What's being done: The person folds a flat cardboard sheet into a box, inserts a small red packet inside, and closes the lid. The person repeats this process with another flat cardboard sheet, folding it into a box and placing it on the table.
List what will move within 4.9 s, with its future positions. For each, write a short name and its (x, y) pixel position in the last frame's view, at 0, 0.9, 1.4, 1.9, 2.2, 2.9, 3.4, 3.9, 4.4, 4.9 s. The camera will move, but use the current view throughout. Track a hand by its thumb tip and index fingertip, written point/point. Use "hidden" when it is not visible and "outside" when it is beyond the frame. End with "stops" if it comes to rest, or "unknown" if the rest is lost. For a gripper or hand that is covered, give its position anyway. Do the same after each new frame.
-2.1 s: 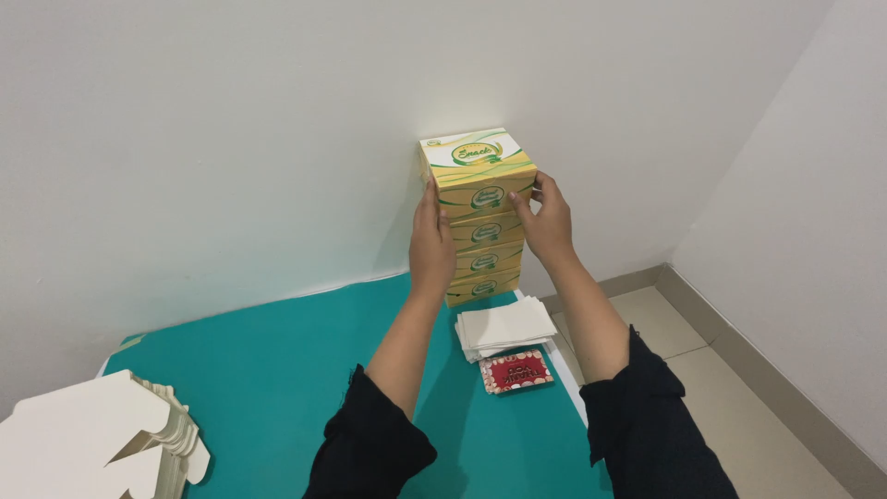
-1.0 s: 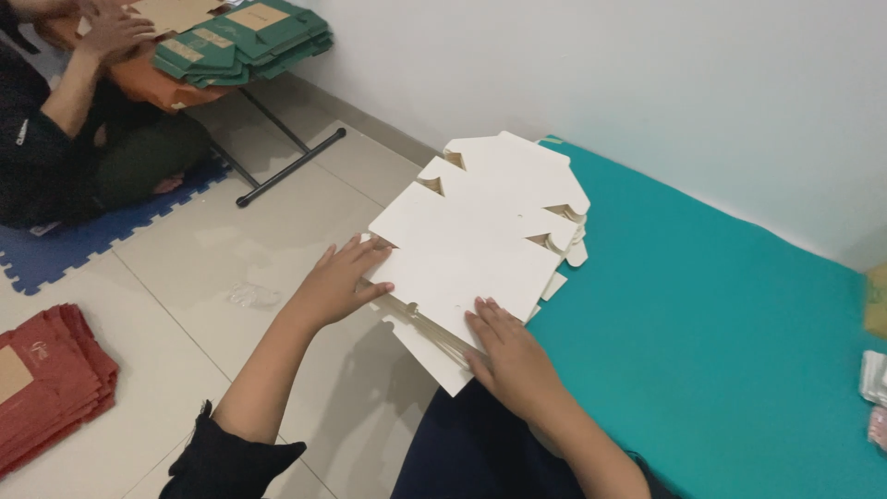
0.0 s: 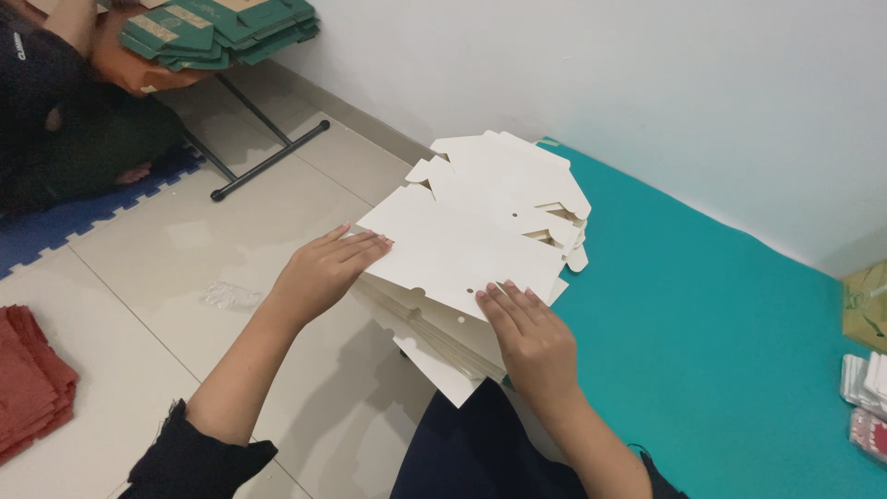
die-cut cardboard sheet, white with a yellow printed side: (475, 229) (627, 343) (686, 351) (667, 340) (671, 340) (670, 380) (678, 357) (660, 356) stops
left hand: (371, 263)/(388, 248) (544, 425)/(574, 414) (650, 457)/(657, 397) (615, 472)/(634, 405) (584, 466)/(599, 400) (573, 456)/(612, 437) (652, 475)/(646, 403) (630, 474)/(632, 403) (610, 463)/(602, 399) (607, 453)/(600, 397)
right hand: (495, 311)/(478, 294) (699, 483)/(682, 458) (704, 426)/(691, 401) (617, 442)/(635, 409) (690, 462)/(689, 434) (666, 491)/(655, 454) (680, 356)/(661, 332) (626, 446)/(631, 408) (663, 435)/(659, 423) (740, 449)/(724, 436)

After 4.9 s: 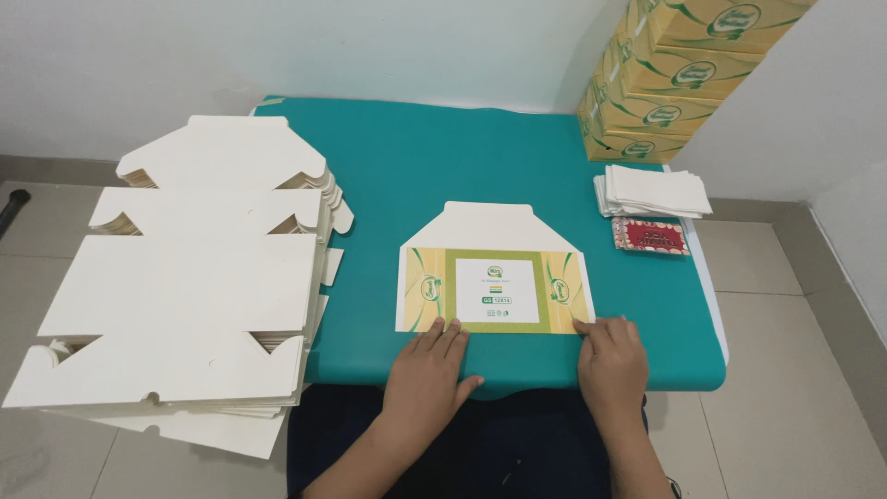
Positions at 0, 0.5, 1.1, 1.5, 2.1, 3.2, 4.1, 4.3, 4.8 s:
die-cut cardboard sheet, white with a yellow printed side: (495, 273) (495, 274) (509, 275) (517, 276) (488, 241) (498, 254) (492, 255) (488, 265) (545, 245)
left hand: (483, 380)/(464, 329) (495, 386)/(475, 329) (436, 320)/(407, 274) (412, 314)/(408, 300) (433, 272)/(395, 235) (483, 361)/(470, 319) (494, 383)/(468, 328) (495, 406)/(467, 347) (456, 370)/(435, 318)
right hand: (594, 328)/(579, 321) (504, 350)/(491, 327) (573, 342)/(595, 311) (597, 356)/(620, 315) (486, 352)/(496, 301) (486, 348)/(485, 328) (575, 269)/(601, 255) (564, 262)/(581, 248) (636, 377)/(631, 362)

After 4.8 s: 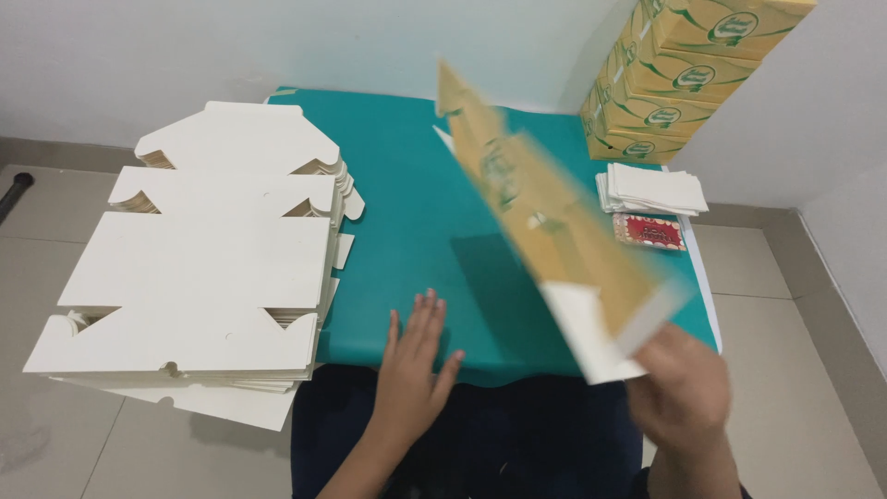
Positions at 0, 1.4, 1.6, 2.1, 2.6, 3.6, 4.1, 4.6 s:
die-cut cardboard sheet, white with a yellow printed side: (552, 233) (504, 291) (503, 290) (506, 291) (504, 284) (502, 280) stops
left hand: (462, 352)/(443, 301) (416, 359)/(401, 317) (414, 356)/(400, 315) (409, 364)/(408, 317) (419, 361)/(414, 311) (419, 356)/(416, 321) (508, 384)/(499, 341) (524, 382)/(512, 329)
right hand: (635, 358)/(631, 343) (425, 358)/(416, 333) (417, 352)/(409, 324) (408, 389)/(415, 339) (466, 309)/(475, 279) (522, 357)/(505, 335) (533, 377)/(518, 333) (542, 322)/(551, 293)

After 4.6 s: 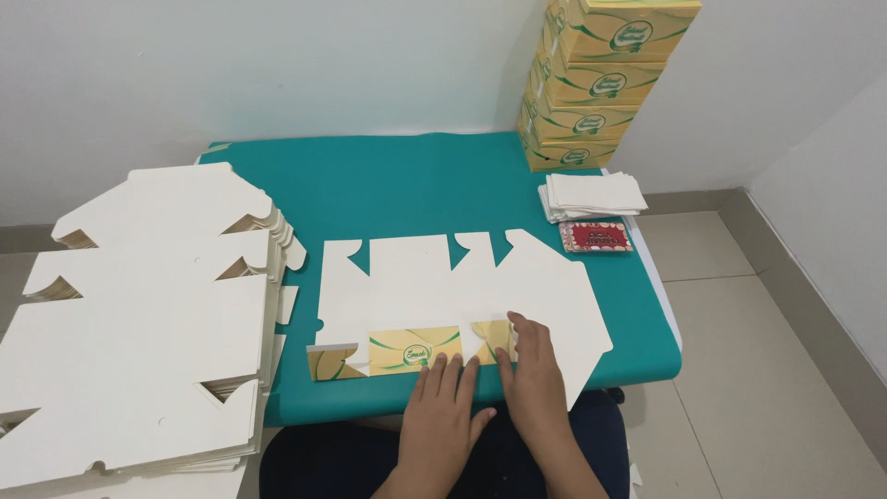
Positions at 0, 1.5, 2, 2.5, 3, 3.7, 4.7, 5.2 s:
die-cut cardboard sheet, white with a yellow printed side: (457, 305) (457, 303) (459, 304) (456, 303) (456, 301) (464, 288) (438, 278) (440, 277)
left hand: (495, 410)/(475, 358) (522, 417)/(492, 356) (544, 429)/(525, 360) (538, 410)/(521, 356) (532, 419)/(520, 357) (534, 420)/(510, 351) (396, 397)/(397, 376) (401, 388)/(395, 377)
right hand: (502, 347)/(507, 316) (552, 413)/(539, 365) (547, 374)/(545, 345) (540, 352)/(544, 342) (592, 366)/(578, 359) (559, 376)/(566, 348) (408, 401)/(408, 391) (456, 405)/(441, 389)

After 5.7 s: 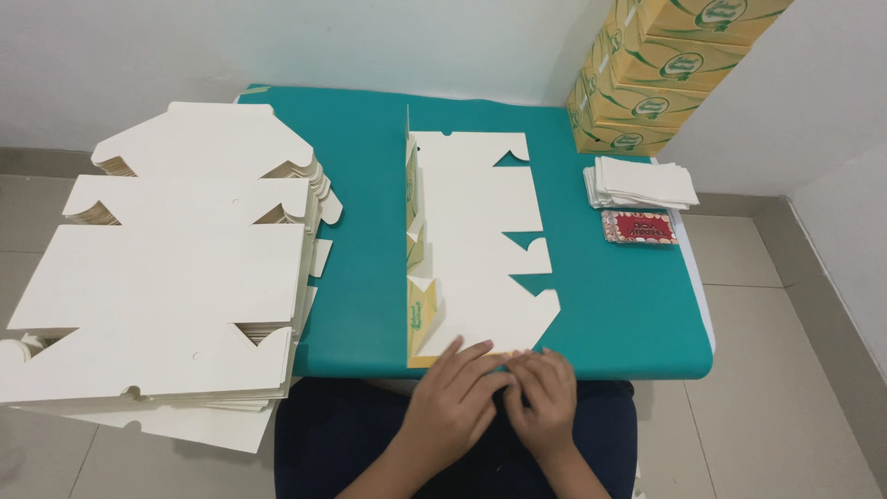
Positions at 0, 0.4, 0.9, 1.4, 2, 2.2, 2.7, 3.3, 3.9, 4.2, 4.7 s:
die-cut cardboard sheet, white with a yellow printed side: (478, 249) (463, 284) (479, 319) (501, 307) (497, 302) (496, 297) (497, 292) stops
left hand: (490, 388)/(510, 378) (439, 414)/(460, 395) (360, 395)/(383, 358) (381, 340)/(338, 281) (384, 342)/(347, 292) (374, 354)/(346, 308) (371, 341)/(349, 312) (395, 360)/(383, 320) (397, 349)/(383, 318) (417, 353)/(407, 327) (451, 359)/(448, 323)
right hand: (514, 374)/(507, 365) (538, 355)/(522, 331) (466, 433)/(467, 370) (464, 383)/(460, 341) (420, 341)/(413, 328) (426, 323)/(427, 334) (415, 313)/(426, 285) (443, 351)/(425, 318) (412, 377)/(420, 328) (480, 340)/(473, 310) (470, 323)/(482, 291)

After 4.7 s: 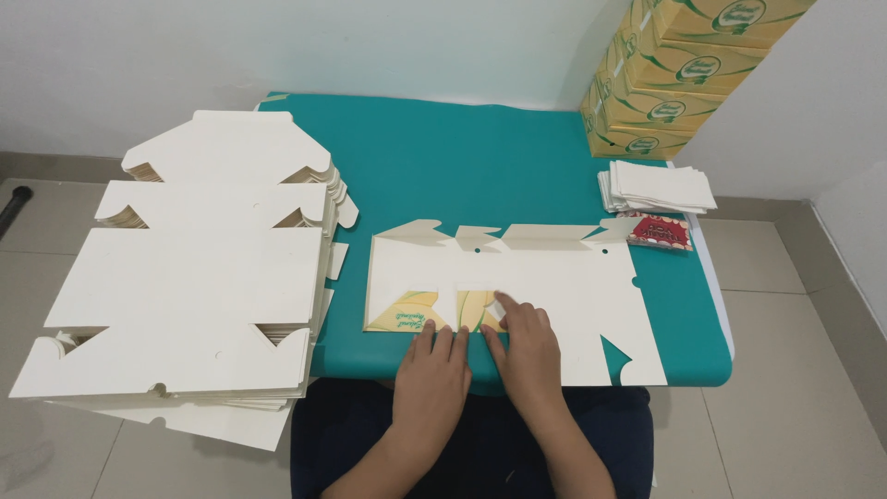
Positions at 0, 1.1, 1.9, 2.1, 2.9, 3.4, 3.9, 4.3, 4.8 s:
left hand: (465, 362)/(463, 326) (487, 380)/(495, 334) (511, 386)/(511, 325) (516, 379)/(512, 325) (527, 387)/(512, 324) (588, 393)/(594, 323) (593, 395)/(606, 326) (596, 389)/(601, 325) (600, 401)/(609, 329)
right hand: (485, 326)/(497, 294) (488, 391)/(491, 336) (522, 342)/(516, 324) (539, 340)/(527, 325) (590, 340)/(574, 330) (608, 355)/(592, 333) (638, 334)/(655, 305) (628, 337)/(629, 322) (643, 347)/(666, 319)

